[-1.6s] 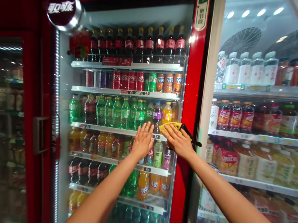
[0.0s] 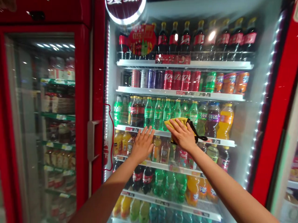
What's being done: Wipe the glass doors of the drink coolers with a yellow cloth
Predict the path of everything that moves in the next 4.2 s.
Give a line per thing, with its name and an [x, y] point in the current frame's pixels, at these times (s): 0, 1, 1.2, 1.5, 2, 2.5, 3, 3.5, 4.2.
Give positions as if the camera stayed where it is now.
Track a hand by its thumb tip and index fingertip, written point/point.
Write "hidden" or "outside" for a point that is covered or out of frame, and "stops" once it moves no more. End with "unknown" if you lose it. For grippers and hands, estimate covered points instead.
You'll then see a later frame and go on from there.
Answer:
yellow cloth with black trim: [180, 126] [132, 122] [116, 131] [119, 129] [118, 138] [106, 157] [99, 176] [91, 189] outside
red-framed glass cooler door: [179, 124] [179, 124] [179, 124] [179, 124] [179, 124] [179, 124] [171, 136] [167, 139] [149, 162]
left hand: [153, 143]/[155, 130] [105, 140]/[107, 128] [94, 145]/[95, 132] [89, 147]/[87, 133] [90, 143]/[86, 129] [93, 136]/[95, 131] [102, 138]/[100, 136] [90, 144]/[89, 142] outside
right hand: [172, 133]/[165, 125] [125, 128]/[119, 121] [111, 137]/[103, 130] [113, 135]/[107, 127] [112, 143]/[106, 136] [106, 161]/[99, 152] [100, 170]/[105, 158] [89, 180]/[99, 167] outside

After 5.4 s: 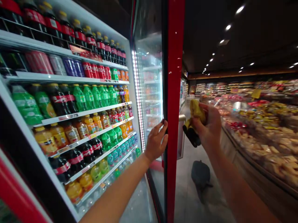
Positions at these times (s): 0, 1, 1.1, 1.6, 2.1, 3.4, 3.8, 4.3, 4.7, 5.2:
yellow cloth with black trim: [194, 121] [178, 85] [180, 85] [175, 86] [172, 58] [174, 52] [184, 49] [185, 47] [190, 43] [190, 45]
red-framed glass cooler door: [154, 108] [157, 92] [156, 92] [153, 78] stops
left hand: [166, 135]/[167, 120] [165, 93]/[166, 84] [167, 91]/[168, 82] [170, 87]/[171, 79] [167, 74]/[165, 65] [165, 73]/[162, 65] [172, 73]/[169, 63] [177, 71]/[176, 61] stops
right hand: [193, 117]/[196, 104] [179, 89]/[174, 82] [181, 89]/[177, 82] [175, 88]/[173, 85] [172, 61]/[172, 55] [174, 59]/[172, 54] [183, 55]/[180, 50] [186, 53]/[183, 45] [189, 48]/[187, 38] [188, 49]/[188, 38]

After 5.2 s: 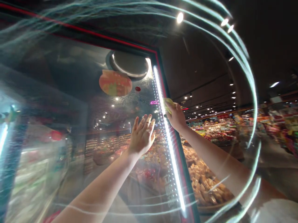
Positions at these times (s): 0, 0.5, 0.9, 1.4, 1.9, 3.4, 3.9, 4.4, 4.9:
yellow cloth with black trim: [168, 106] [155, 115] [143, 107] [132, 115] [124, 118] [112, 123] [82, 133] [69, 141] [83, 127]
left hand: [153, 131]/[155, 120] [142, 135]/[145, 122] [124, 138]/[129, 123] [97, 133]/[99, 117] [100, 136]/[100, 119] [64, 165]/[64, 141] [29, 171]/[33, 145] [18, 180]/[24, 153] [17, 181]/[20, 155]
right hand: [167, 109]/[164, 100] [158, 119]/[150, 112] [140, 115]/[135, 104] [130, 123]/[123, 114] [120, 124]/[114, 117] [105, 128]/[100, 119] [76, 139]/[68, 130] [65, 147]/[57, 137] [73, 132]/[71, 121]

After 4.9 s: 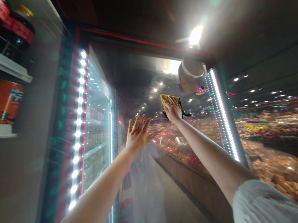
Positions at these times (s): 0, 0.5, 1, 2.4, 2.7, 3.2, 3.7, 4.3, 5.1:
yellow cloth with black trim: [171, 104] [165, 104] [152, 110] [142, 108] [129, 116] [118, 111] [111, 112] [107, 111] [107, 128]
left hand: [150, 134]/[150, 119] [150, 134]/[149, 120] [141, 135]/[138, 118] [123, 150]/[121, 131] [125, 150]/[119, 131] [123, 153]/[118, 132] [117, 158]/[114, 139] [116, 159]/[114, 140] [103, 137]/[100, 122]
right hand: [166, 107]/[162, 100] [161, 106]/[156, 100] [148, 114]/[142, 106] [135, 112]/[129, 106] [124, 121]/[115, 116] [112, 117]/[103, 113] [104, 120]/[94, 117] [97, 119]/[87, 115] [105, 115]/[97, 106]

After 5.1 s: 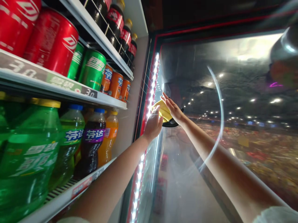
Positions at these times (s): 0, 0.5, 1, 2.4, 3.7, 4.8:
yellow cloth with black trim: [165, 111] [162, 111] [161, 112] [177, 120] [200, 113] [225, 115]
left hand: [162, 118]/[161, 106] [169, 118]/[169, 107] [168, 117]/[168, 107] [184, 127]/[187, 114] [212, 119]/[210, 104] [238, 122]/[237, 105]
right hand: [166, 100]/[160, 93] [202, 114]/[196, 112] [223, 134]/[212, 127] [231, 130]/[222, 116] [264, 130]/[245, 120] outside/[282, 138]

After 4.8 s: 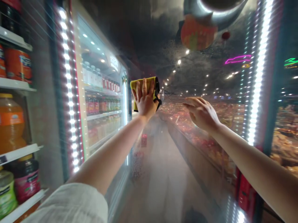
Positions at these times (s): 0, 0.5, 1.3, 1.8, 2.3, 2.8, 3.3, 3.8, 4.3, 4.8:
yellow cloth with black trim: [145, 93] [153, 94] [170, 103] [175, 79] [182, 88] [186, 92] [201, 105] [213, 109] [217, 105] [213, 106]
left hand: [156, 98]/[153, 82] [165, 98]/[164, 81] [174, 112]/[185, 97] [185, 88]/[190, 70] [192, 93]/[196, 73] [196, 97]/[201, 80] [207, 115]/[220, 99] [218, 120]/[235, 104] [224, 121]/[240, 104] [222, 118]/[233, 99]
right hand: [190, 110]/[181, 106] [198, 113]/[188, 110] [206, 118]/[195, 116] [218, 110]/[207, 107] [225, 106]/[214, 102] [230, 111]/[218, 108] [235, 111]/[227, 107] [250, 113]/[238, 109] [255, 117]/[241, 112] [255, 115]/[242, 108]

